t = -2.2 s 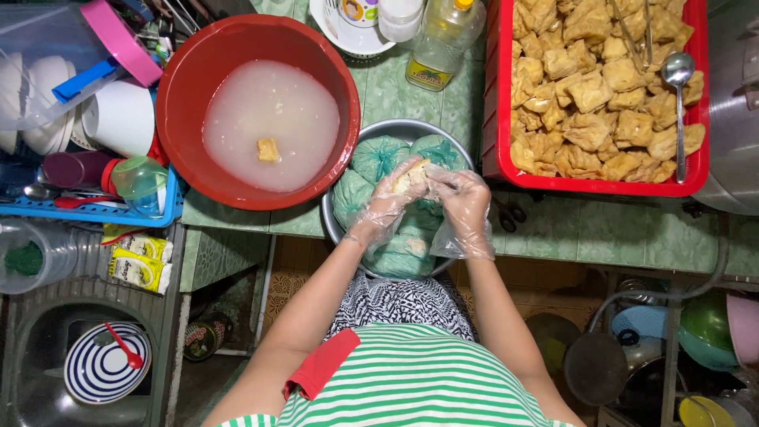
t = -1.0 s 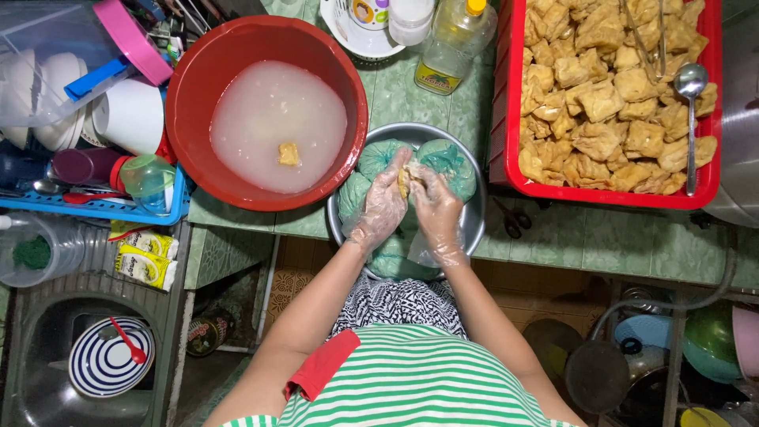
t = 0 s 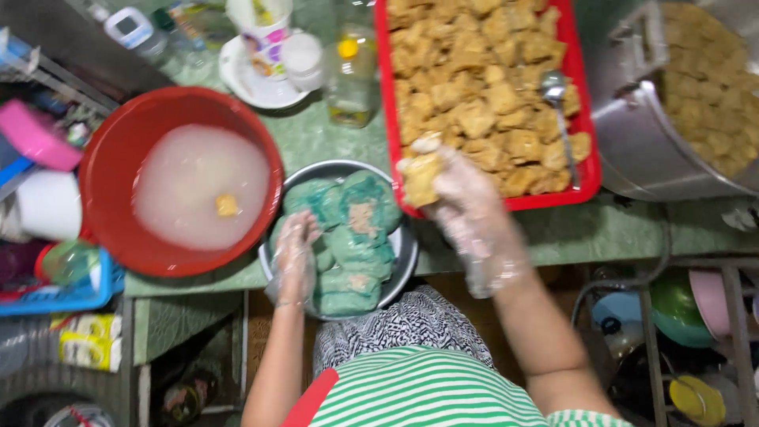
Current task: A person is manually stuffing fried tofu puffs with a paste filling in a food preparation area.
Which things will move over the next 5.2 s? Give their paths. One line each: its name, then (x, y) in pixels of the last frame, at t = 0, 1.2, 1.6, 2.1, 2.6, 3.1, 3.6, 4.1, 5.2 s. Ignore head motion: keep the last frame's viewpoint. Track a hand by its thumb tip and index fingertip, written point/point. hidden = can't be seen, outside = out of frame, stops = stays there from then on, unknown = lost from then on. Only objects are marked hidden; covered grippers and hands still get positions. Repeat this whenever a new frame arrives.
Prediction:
stuffed fried tofu puff: (420, 178) (728, 37) hidden hidden hidden hidden hidden hidden hidden
fried tofu puff: (226, 205) (226, 205) (226, 205) (226, 205) (226, 205) (226, 205) (226, 205) (226, 205) (251, 184)
left hand: (304, 216)/(306, 210) (297, 214)/(298, 211) (299, 209)/(302, 206) (322, 188)/(324, 187) (464, 252)/(442, 212) (322, 260)/(315, 248) (351, 259)/(351, 251) (352, 263)/(351, 255) (252, 170)/(244, 157)
right hand: (434, 184)/(427, 144) (746, 28)/(738, 20) (627, 11)/(628, 17) outside (433, 129)/(407, 92) (319, 178)/(330, 157) (330, 189)/(348, 176) (341, 185)/(341, 177) (369, 225)/(359, 205)

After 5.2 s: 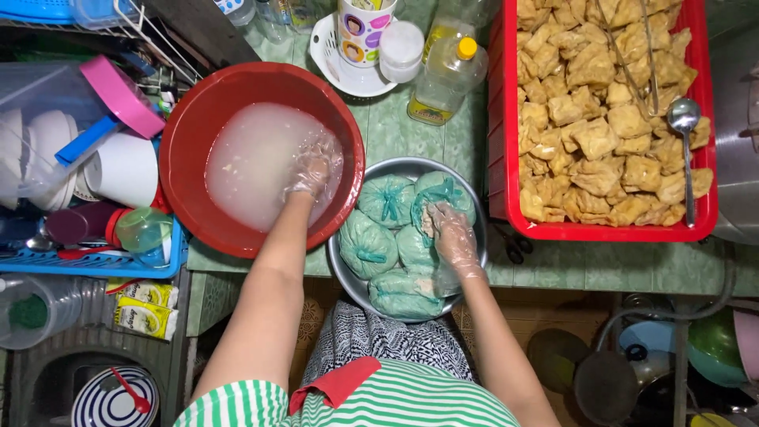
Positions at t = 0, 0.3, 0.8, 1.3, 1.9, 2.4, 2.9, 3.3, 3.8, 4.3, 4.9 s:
fried tofu puff: (318, 169) (317, 168) (267, 162) (255, 165) (350, 207) (262, 154) (295, 172) (417, 229) (412, 222) (420, 235) (414, 237)
open green bag of paste: (439, 204) (437, 206) (434, 205) (433, 203) (434, 217) (432, 225) (428, 227) (428, 244) (423, 250) (425, 252) (429, 240)
left hand: (319, 159)/(312, 144) (312, 161)/(300, 159) (284, 169)/(269, 161) (258, 162)/(241, 154) (356, 182)/(354, 178) (272, 138)/(273, 149) (302, 147)/(301, 151) (430, 207)/(422, 198) (439, 224)/(430, 208) (439, 237)/(432, 218) (431, 229)/(430, 212)
right hand: (438, 233)/(429, 211) (436, 231)/(437, 221) (432, 229)/(432, 225) (415, 228)/(423, 211) (432, 214)/(430, 204) (436, 222)/(441, 209) (434, 223)/(439, 200) (424, 222)/(434, 206) (430, 221)/(433, 215) (435, 224)/(436, 219) (455, 222)/(460, 210)

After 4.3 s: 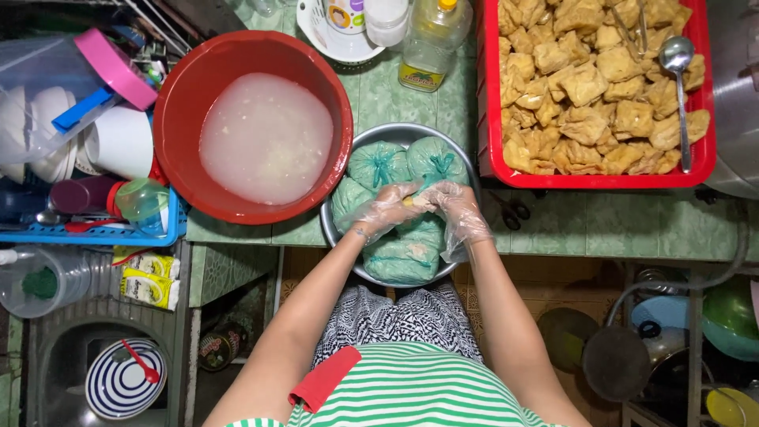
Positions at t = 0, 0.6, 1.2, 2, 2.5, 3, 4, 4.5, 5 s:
fried tofu puff: (412, 203) (405, 205) (398, 211) (397, 211) (392, 205) (384, 195) (379, 180) (376, 172) (387, 179)
open green bag of paste: (417, 221) (420, 204) (412, 211) (413, 205) (407, 207) (408, 183) (385, 164) (387, 158) (392, 157)
left hand: (429, 203)/(424, 186) (421, 196)/(420, 179) (416, 198)/(412, 184) (414, 201)/(417, 187) (407, 193)/(410, 182) (400, 180)/(398, 166) (384, 149)/(384, 153) (387, 144)/(383, 151) (399, 155)/(389, 162)
right hand: (427, 192)/(428, 188) (443, 186)/(448, 175) (424, 197)/(428, 189) (426, 197)/(430, 189) (418, 197)/(420, 183) (437, 169)/(439, 160) (395, 157)/(396, 148) (401, 165)/(405, 153) (395, 175)/(406, 161)

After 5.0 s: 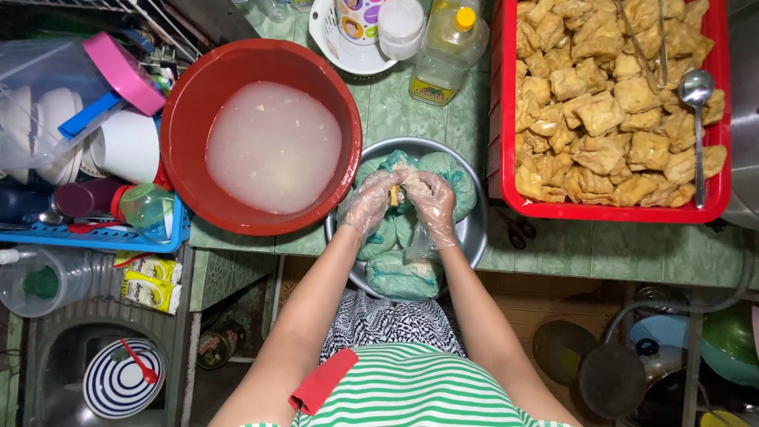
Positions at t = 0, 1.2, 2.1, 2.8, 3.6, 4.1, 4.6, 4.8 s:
left hand: (407, 171)/(397, 178) (393, 171)/(380, 173) (384, 184)/(386, 174) (413, 206)/(389, 175) (386, 198)/(375, 183) (387, 184)/(378, 177) (382, 189)/(375, 172) (397, 201)/(384, 168)
right hand: (402, 190)/(414, 176) (429, 181)/(433, 180) (449, 197)/(442, 184) (443, 220)/(444, 185) (449, 216)/(440, 192) (424, 206)/(408, 191) (413, 193)/(410, 177) (410, 196)/(411, 182)

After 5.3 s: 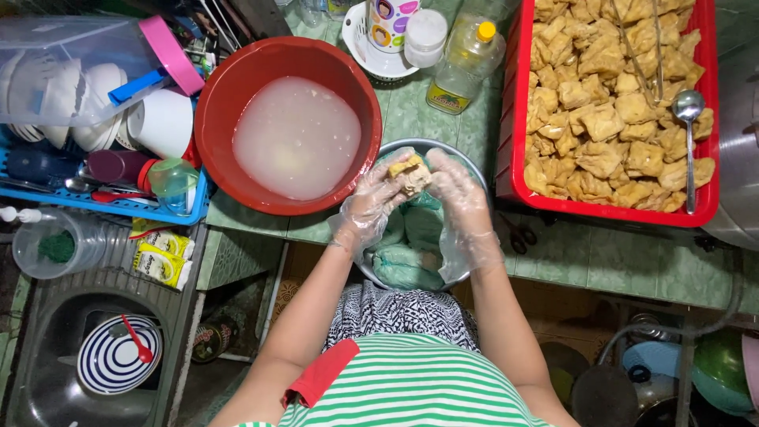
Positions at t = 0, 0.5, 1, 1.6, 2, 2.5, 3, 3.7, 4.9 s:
fried tofu puff: (409, 173) (430, 169) (450, 171) (442, 170) (438, 176) (445, 182) (450, 191) outside hidden
left hand: (406, 177)/(405, 152) (432, 190)/(431, 156) (450, 186)/(447, 165) (449, 185)/(428, 150) (436, 184)/(423, 156) (448, 191)/(430, 156) (449, 198)/(430, 170) (426, 173)/(428, 173) (400, 167)/(402, 179)
right hand: (425, 179)/(427, 163) (441, 171)/(445, 161) (446, 176)/(455, 170) (450, 180)/(457, 153) (441, 191)/(448, 180) (447, 202)/(450, 166) (463, 213)/(471, 184) outside outside

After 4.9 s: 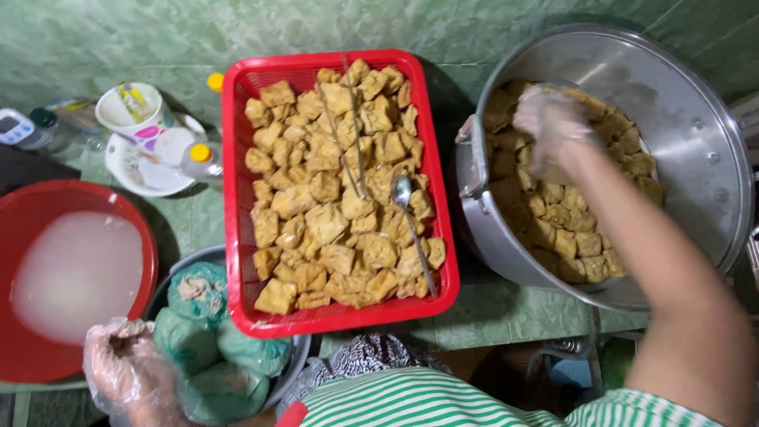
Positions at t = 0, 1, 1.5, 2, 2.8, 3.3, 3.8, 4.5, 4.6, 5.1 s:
metal tongs: (346, 130) (346, 130) (346, 130) (346, 130) (352, 96) (329, 226) (299, 239) (253, 260) (298, 267) (161, 282)
fried tofu puff: hidden hidden hidden hidden hidden hidden hidden (260, 242) (260, 242) (145, 225)
left hand: (115, 331)/(117, 346) (160, 392)/(132, 371) (188, 357)/(176, 353) (193, 387)/(180, 391) (117, 368)/(112, 392) (54, 373)/(58, 392) (66, 359)/(59, 383) outside outside (0, 339)/(15, 353)
right hand: (531, 98)/(525, 98) (185, 243)/(201, 216) (159, 268)/(205, 240) (188, 304)/(197, 283) (376, 149)/(392, 110) (339, 268)/(386, 264) (353, 288)/(390, 293) (253, 316)/(295, 302) (308, 310)/(346, 310) (170, 340)/(212, 316)

